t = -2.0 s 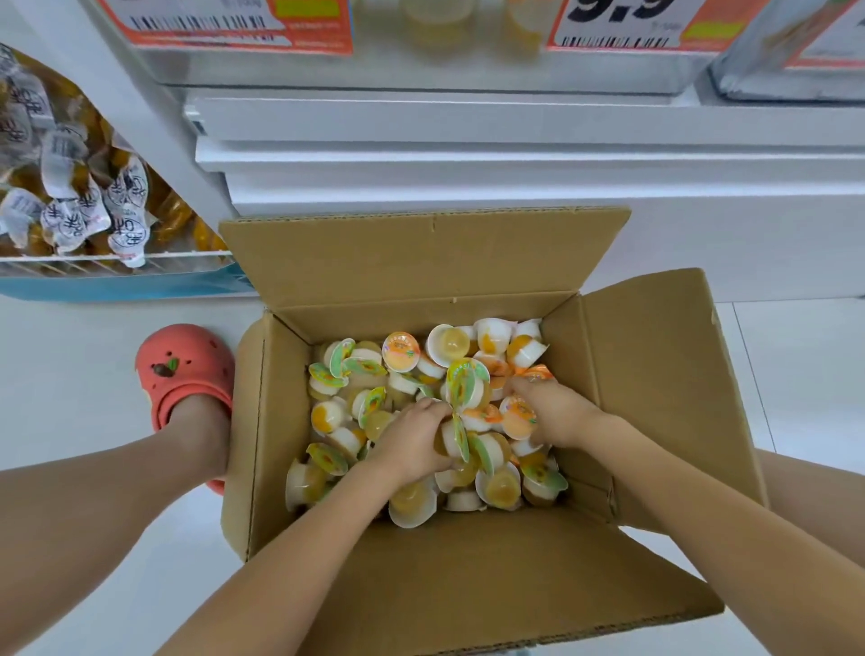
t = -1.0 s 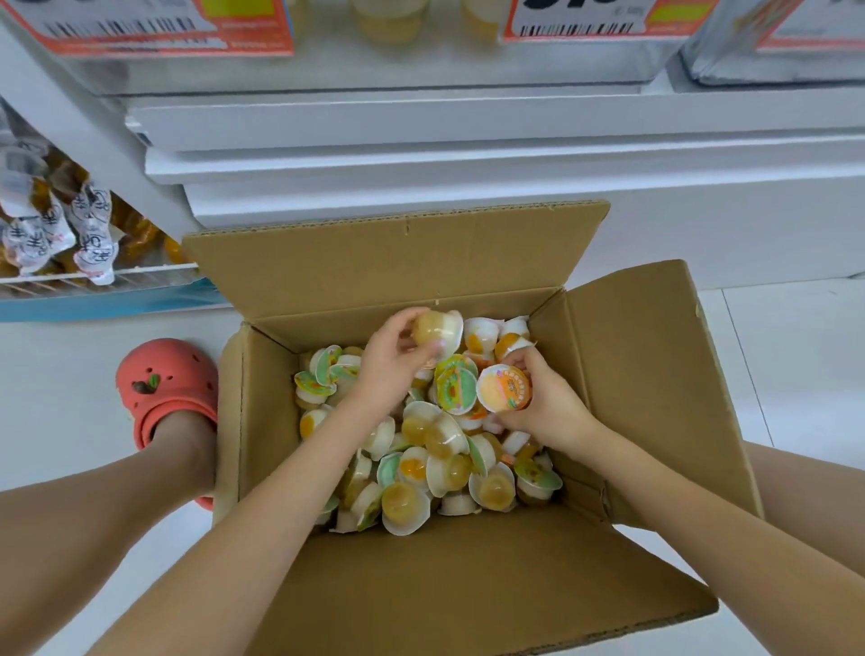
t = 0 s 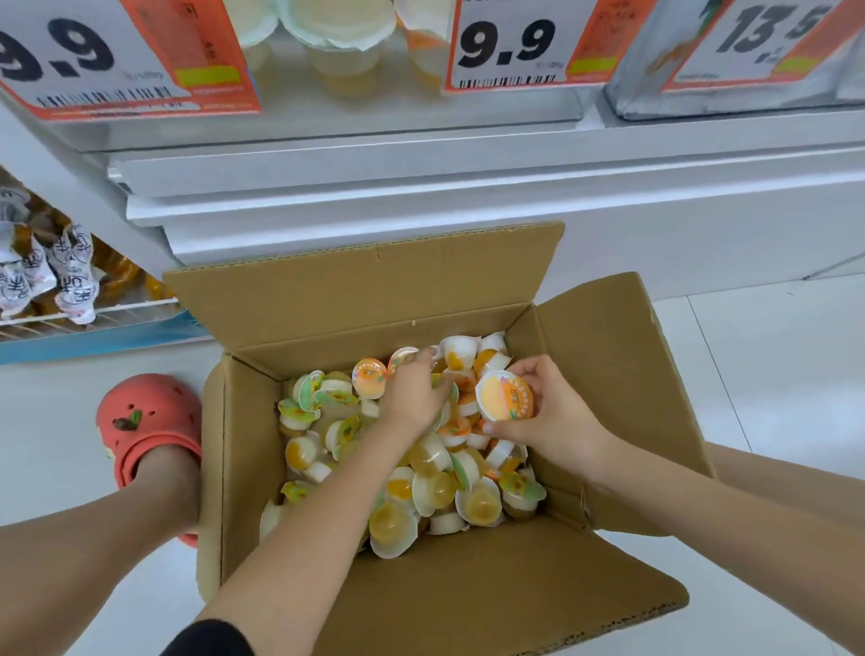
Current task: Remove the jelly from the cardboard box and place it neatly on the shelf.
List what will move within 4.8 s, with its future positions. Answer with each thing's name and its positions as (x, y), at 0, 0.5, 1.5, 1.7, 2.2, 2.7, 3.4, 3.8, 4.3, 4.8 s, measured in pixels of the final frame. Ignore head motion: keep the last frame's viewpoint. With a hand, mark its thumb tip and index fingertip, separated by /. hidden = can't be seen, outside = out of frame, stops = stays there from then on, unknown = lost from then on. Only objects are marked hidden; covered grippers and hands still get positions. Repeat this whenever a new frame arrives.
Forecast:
orange-lidded jelly cup: (504, 396) (520, 395) (506, 265) (502, 235) (522, 179) outside outside outside outside outside
orange-lidded jelly cup: (459, 352) (460, 351) (405, 263) (387, 246) (389, 195) outside hidden hidden hidden hidden
left hand: (455, 374)/(438, 354) (478, 351)/(454, 352) (462, 273)/(444, 233) (453, 244)/(476, 227) (479, 159)/(487, 192) (255, 112)/(221, 54) (238, 85)/(240, 20) (234, 88)/(241, 31) (239, 150)/(227, 58) (328, 438)/(341, 407)
right hand: (481, 427)/(506, 376) (495, 419)/(524, 373) (423, 381)/(422, 195) (396, 365)/(397, 160) (410, 279)/(421, 90) outside outside outside outside (492, 394)/(488, 357)

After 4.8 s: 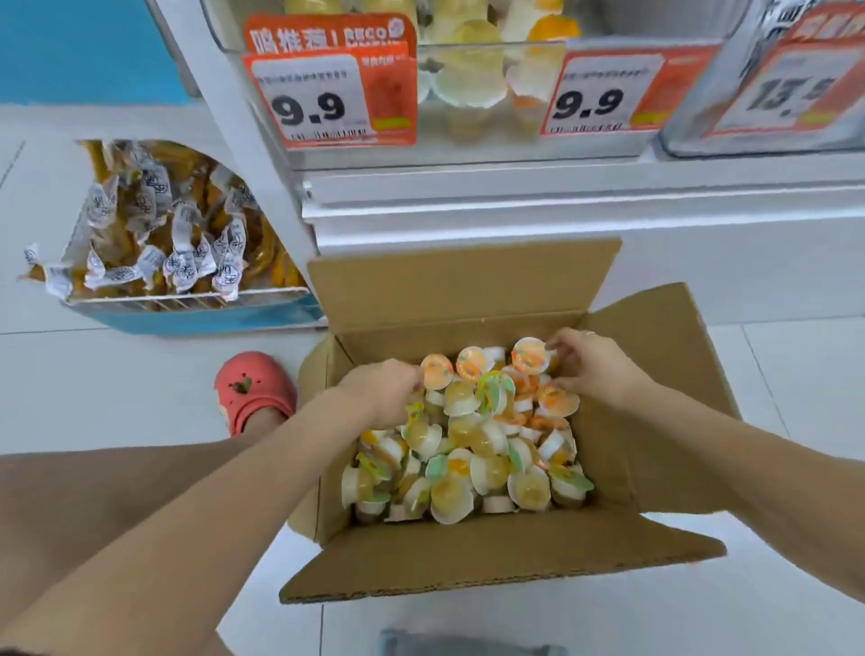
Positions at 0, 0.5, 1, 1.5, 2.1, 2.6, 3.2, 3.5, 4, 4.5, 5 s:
orange-lidded jelly cup: (530, 356) (533, 355) (539, 362) (512, 357) (505, 257) (519, 145) (539, 190) (541, 182) outside outside (580, 14)
orange-lidded jelly cup: (557, 399) (545, 394) hidden hidden (585, 248) (583, 125) (588, 171) (589, 171) outside outside outside
left hand: (410, 404)/(419, 383) (511, 358)/(527, 335) (526, 402)/(526, 365) (505, 373)/(503, 343) (518, 308)/(516, 231) (578, 164)/(558, 137) (618, 178)/(597, 188) (616, 172)/(609, 177) (444, 135)/(437, 88) (428, 132)/(427, 102) (431, 116)/(428, 102)
right hand: (549, 382)/(547, 351) (548, 413)/(554, 372) (553, 451)/(560, 409) (552, 403)/(552, 381) (578, 198)/(560, 228) (595, 131)/(555, 58) (565, 244)/(524, 122) (557, 240)/(532, 125) outside outside (576, 9)/outside

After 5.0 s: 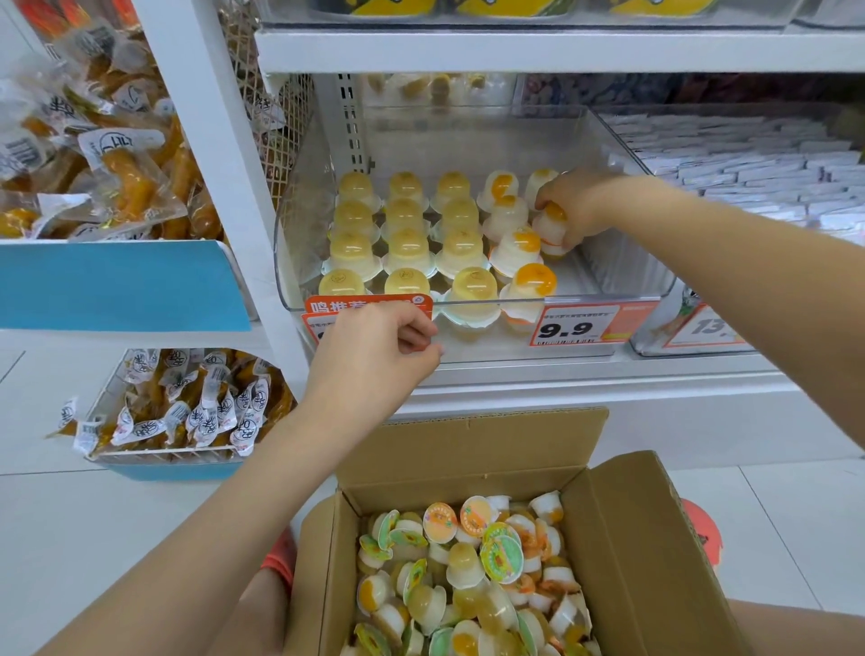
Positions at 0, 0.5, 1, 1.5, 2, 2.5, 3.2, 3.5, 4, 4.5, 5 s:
orange-lidded jelly cup: (476, 514) (476, 514) (476, 514) (476, 514) (476, 514) (476, 514) (491, 511) (489, 516) (484, 515) (485, 449) (493, 429)
orange-lidded jelly cup: hidden hidden hidden hidden hidden hidden (526, 523) (535, 532) (529, 530) (535, 452) (541, 427)
left hand: (442, 344)/(439, 334) (442, 347)/(439, 334) (441, 354)/(438, 333) (447, 478)/(445, 442) (427, 584)/(442, 545) (435, 525)/(466, 484) (480, 530)/(482, 489) (478, 530)/(481, 494) (488, 531)/(483, 499) (522, 480)/(509, 430) (534, 477)/(517, 379)
right hand: (549, 242)/(540, 210) (547, 239)/(542, 222) (549, 223)/(549, 188) (578, 417)/(584, 391) (548, 577)/(526, 528) (540, 539)/(522, 513) (523, 525)/(532, 502) (535, 532)/(544, 514) (527, 530)/(538, 512) (542, 425)/(528, 424) (521, 427)/(492, 401)

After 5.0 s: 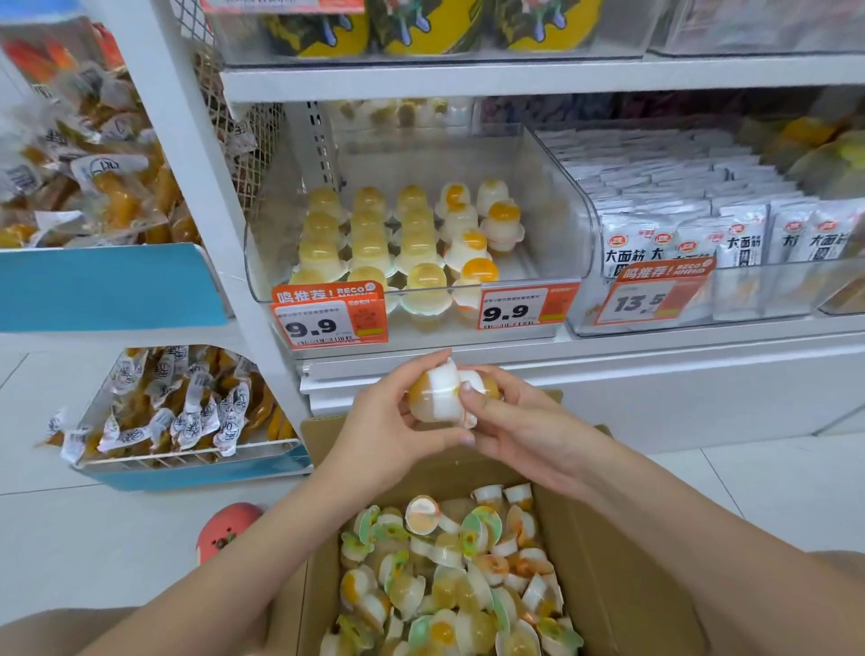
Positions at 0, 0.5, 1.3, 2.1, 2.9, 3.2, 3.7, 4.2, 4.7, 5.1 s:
orange-lidded jelly cup: (435, 392) (432, 400) (513, 229) (503, 247) (510, 244) stops
orange-lidded jelly cup: (477, 390) (473, 395) (517, 250) hidden hidden hidden hidden hidden hidden hidden
orange-lidded jelly cup: (422, 514) (422, 514) (422, 514) (422, 514) (422, 514) (422, 514) (425, 511) (430, 512) (435, 504) (456, 424)
orange-lidded jelly cup: hidden hidden (483, 565) (483, 565) (483, 565) (483, 565) (486, 562) (491, 556) (497, 528) (502, 424)
left hand: (473, 433)/(456, 351) (471, 435)/(457, 361) (404, 372)/(406, 323) (403, 368)/(405, 315) (425, 463)/(420, 422) (387, 561)/(391, 528) (403, 528)/(414, 490) (445, 521)/(416, 500) (446, 524)/(436, 484) (469, 460)/(463, 404)
right hand: (457, 387)/(438, 373) (449, 390)/(427, 389) (515, 256)/(502, 219) (508, 274)/(478, 232) (505, 395)/(494, 367) (495, 542)/(481, 513) (480, 581)/(491, 542) (485, 581)/(496, 530) (488, 558)/(503, 520) (490, 468)/(495, 398)

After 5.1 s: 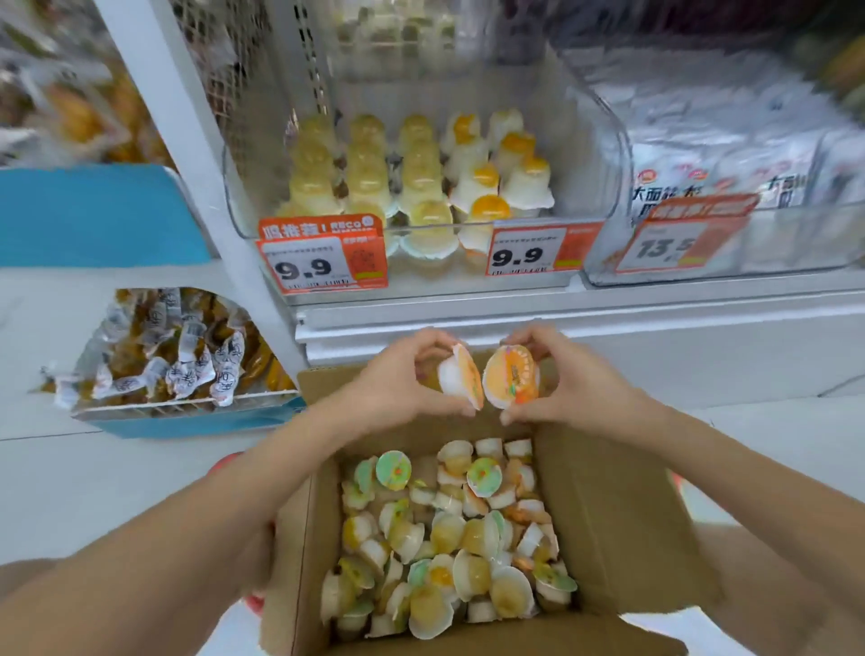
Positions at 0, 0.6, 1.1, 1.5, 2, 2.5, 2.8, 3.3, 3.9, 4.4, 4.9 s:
orange-lidded jelly cup: (461, 376) (463, 344) (542, 136) hidden hidden hidden hidden hidden hidden hidden hidden
orange-lidded jelly cup: (511, 376) (519, 341) (584, 113) (541, 204) stops
green-lidded jelly cup: hidden hidden hidden hidden hidden (389, 518) (389, 518) (392, 505) (403, 430) (404, 342) (430, 335)
green-lidded jelly cup: hidden hidden hidden hidden hidden hidden hidden (447, 499) (459, 419) (490, 331) (482, 327)
left hand: (474, 414)/(468, 356) (499, 354)/(502, 332) (415, 317)/(409, 315) (397, 310)/(390, 269) (406, 306)/(392, 265) (376, 421)/(369, 390) (400, 495)/(380, 471) (401, 511)/(386, 505) (407, 424)/(412, 421) (398, 314)/(424, 300) (456, 318)/(483, 295)
right hand: (495, 422)/(503, 350) (477, 391)/(471, 301) (553, 175)/(548, 98) (548, 215)/(519, 200) (545, 220)/(518, 218) (523, 318)/(498, 272) (468, 503)/(450, 470) (449, 517)/(432, 480) (461, 412)/(451, 409) (490, 328)/(483, 296) (443, 376)/(446, 280)

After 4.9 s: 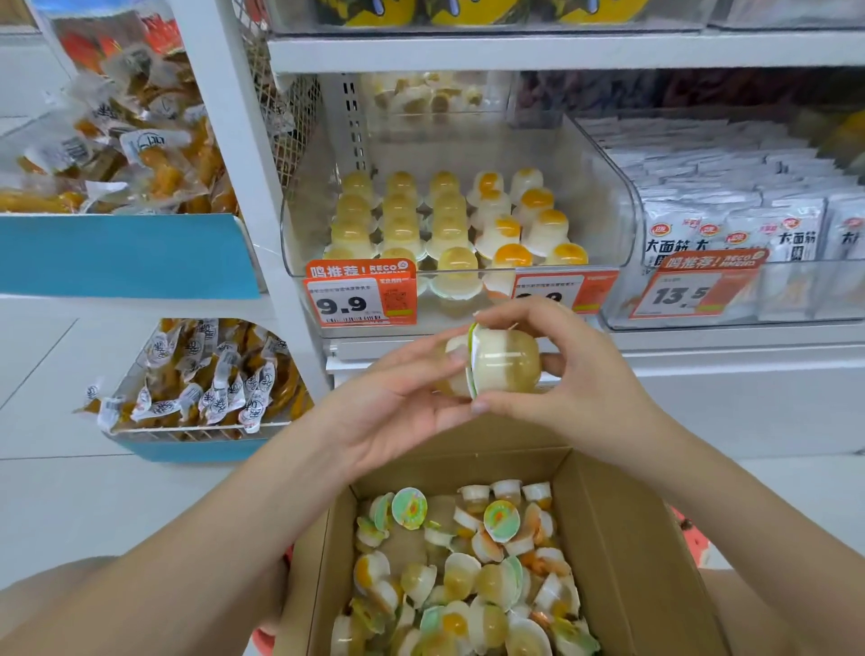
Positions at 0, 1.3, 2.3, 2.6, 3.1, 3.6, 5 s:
green-lidded jelly cup: (462, 363) (371, 147) (352, 186) hidden hidden hidden hidden
green-lidded jelly cup: (506, 361) (406, 145) (373, 174) stops
green-lidded jelly cup: (418, 582) (418, 582) (418, 582) (418, 582) (418, 582) (422, 577) (437, 386)
green-lidded jelly cup: (499, 582) (499, 582) (499, 582) (499, 582) (499, 582) (490, 579) (485, 371)
left hand: (483, 351)/(506, 333) (333, 297)/(332, 284) (351, 294)/(341, 265) (330, 326)/(333, 300) (394, 535)/(399, 514) (425, 590)/(416, 553) (460, 375)/(474, 369)
right hand: (469, 404)/(474, 317) (368, 168)/(400, 133) (367, 207)/(366, 162) (390, 211)/(385, 156) (480, 526)/(463, 491) (494, 594)/(473, 555) (454, 419)/(444, 334)

